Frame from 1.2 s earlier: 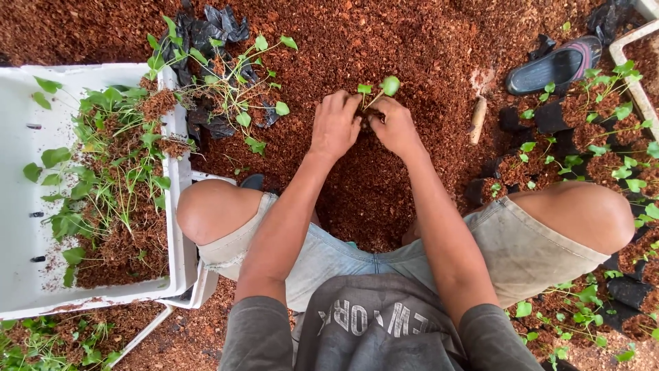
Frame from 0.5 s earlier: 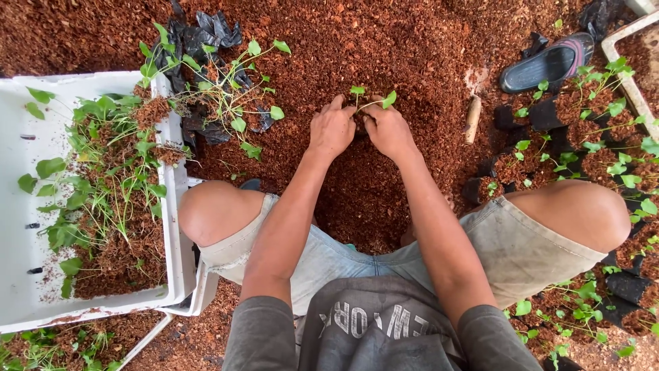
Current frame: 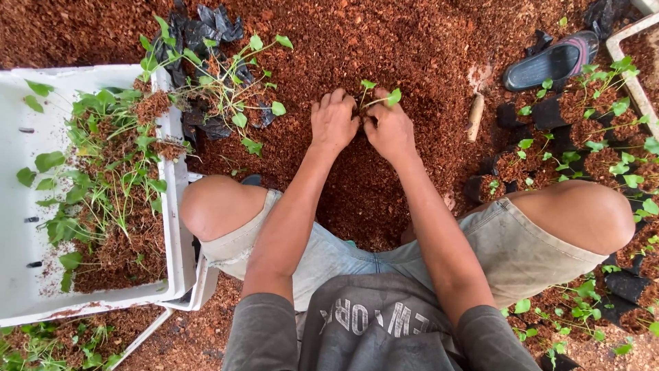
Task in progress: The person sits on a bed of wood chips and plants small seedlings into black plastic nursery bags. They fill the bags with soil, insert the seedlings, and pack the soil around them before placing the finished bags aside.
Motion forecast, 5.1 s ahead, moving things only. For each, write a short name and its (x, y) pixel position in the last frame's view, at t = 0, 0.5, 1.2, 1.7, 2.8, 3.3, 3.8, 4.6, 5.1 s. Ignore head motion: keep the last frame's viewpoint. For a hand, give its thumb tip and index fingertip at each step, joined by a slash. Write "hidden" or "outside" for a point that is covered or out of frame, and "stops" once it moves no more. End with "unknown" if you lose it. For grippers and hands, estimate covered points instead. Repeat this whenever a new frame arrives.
left hand: (355, 122)/(352, 111) (362, 116)/(363, 99) (356, 117)/(357, 111) (357, 118)/(354, 108) (355, 114)/(352, 90) (361, 111)/(360, 108) (356, 123)/(356, 113) (355, 117)/(360, 104) (354, 118)/(359, 106)
right hand: (366, 125)/(368, 119) (389, 121)/(395, 109) (379, 111)/(376, 97) (372, 118)/(370, 110) (376, 134)/(378, 121) (378, 148)/(376, 135) (370, 115)/(364, 101) (373, 119)/(374, 114) (371, 120)/(371, 111)

